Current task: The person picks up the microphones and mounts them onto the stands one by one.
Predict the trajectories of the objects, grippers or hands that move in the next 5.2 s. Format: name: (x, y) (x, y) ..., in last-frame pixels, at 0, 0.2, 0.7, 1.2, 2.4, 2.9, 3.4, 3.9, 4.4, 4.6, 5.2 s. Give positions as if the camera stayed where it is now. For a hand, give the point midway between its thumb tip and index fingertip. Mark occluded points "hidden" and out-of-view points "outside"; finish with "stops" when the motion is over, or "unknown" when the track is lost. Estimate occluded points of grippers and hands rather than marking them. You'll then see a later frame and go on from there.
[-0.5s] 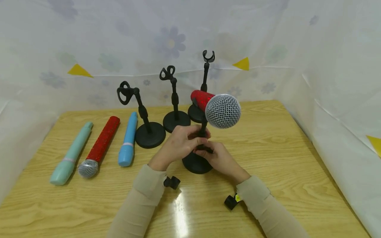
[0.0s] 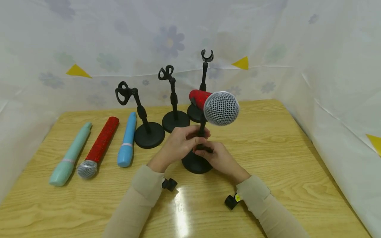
red microphone with silver head: (212, 104) (212, 104) (212, 104) (212, 104) (239, 84) (248, 76) (254, 69) (258, 65) stops
black microphone stand: (201, 135) (201, 135) (201, 136) (201, 136) (223, 119) (229, 112) (235, 106) (239, 102) stops
left hand: (210, 137) (206, 140) (199, 160) (199, 160) (214, 140) (221, 133) (227, 128) (230, 123) (232, 122) (232, 123) (222, 140)
right hand: (197, 151) (197, 151) (203, 160) (204, 160) (221, 142) (228, 136) (233, 131) (237, 125) stops

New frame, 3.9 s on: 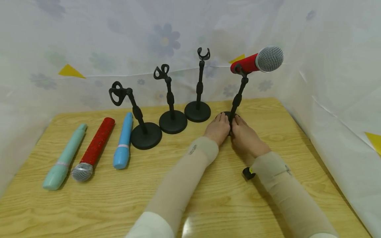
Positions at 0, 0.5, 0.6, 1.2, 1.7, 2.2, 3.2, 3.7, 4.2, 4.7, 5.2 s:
black microphone stand: (138, 113) (138, 113) (138, 113) (138, 113) (138, 113) (138, 113) (139, 113) (142, 116) (149, 121) (159, 128) (171, 134)
left hand: (228, 123) (230, 121) (230, 122) (220, 140) (189, 136) (148, 131) (147, 135) (149, 138) (155, 146) (162, 153) (173, 159)
right hand: (235, 125) (236, 122) (236, 123) (234, 123) (221, 133) (181, 130) (150, 138) (153, 140) (160, 144) (170, 150) (178, 157)

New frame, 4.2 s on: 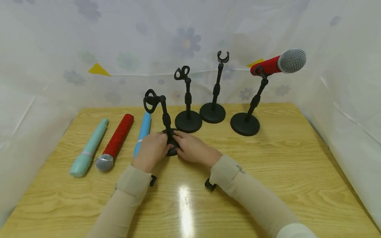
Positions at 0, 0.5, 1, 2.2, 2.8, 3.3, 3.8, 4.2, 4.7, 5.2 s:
black microphone stand: (167, 120) (177, 126) (188, 133) (202, 137) (203, 136) (202, 135) stops
left hand: (171, 144) (178, 151) (189, 157) (201, 155) (205, 158) (201, 155) (204, 156) (201, 156) (200, 154) (197, 154)
right hand: (176, 142) (185, 148) (193, 156) (203, 156) (205, 155) (208, 158) (204, 154) unknown

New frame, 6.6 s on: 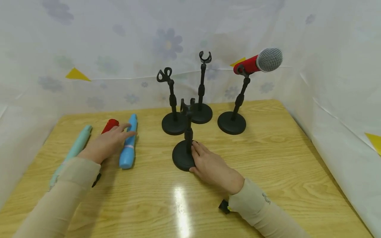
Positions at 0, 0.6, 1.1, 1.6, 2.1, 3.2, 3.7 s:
blue toy microphone: (130, 141) (135, 142) (141, 136) (154, 124) (166, 95) (183, 77) hidden
left hand: (130, 138) (137, 141) (142, 135) (156, 127) (172, 99) (188, 82) unknown

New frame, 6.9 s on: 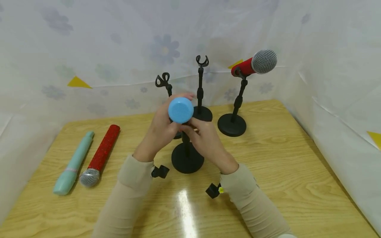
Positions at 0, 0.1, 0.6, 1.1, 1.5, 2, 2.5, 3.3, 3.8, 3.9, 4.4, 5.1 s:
blue toy microphone: (181, 110) (183, 112) (186, 109) (186, 108) (190, 106) (188, 114) (188, 116) (189, 117) (190, 117) (191, 115) (198, 105) (203, 97)
left hand: (190, 106) (189, 106) (181, 113) (193, 135) (193, 135) (192, 134) (190, 135) (189, 138) (190, 137) (190, 137) (194, 138) (199, 139)
right hand: (182, 127) (182, 128) (181, 138) (186, 146) (185, 144) (185, 146) (184, 146) (186, 147) (185, 128) (185, 127) (189, 122) (193, 118)

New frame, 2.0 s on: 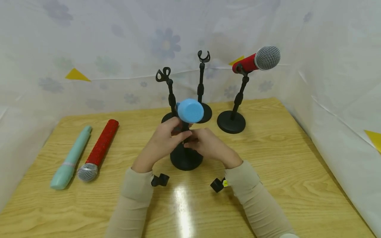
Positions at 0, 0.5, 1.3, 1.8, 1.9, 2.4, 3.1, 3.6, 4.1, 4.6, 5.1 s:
black microphone stand: (186, 134) (185, 135) (186, 135) (185, 136) (186, 136) (189, 135) (193, 135) stops
blue toy microphone: (189, 110) (189, 112) (190, 113) (192, 113) (193, 111) (200, 101) (205, 93) stops
left hand: (193, 130) (191, 132) (189, 135) (190, 133) (191, 133) (195, 135) (200, 136) stops
right hand: (185, 142) (185, 142) (186, 144) (186, 123) (186, 123) (191, 118) (195, 114) stops

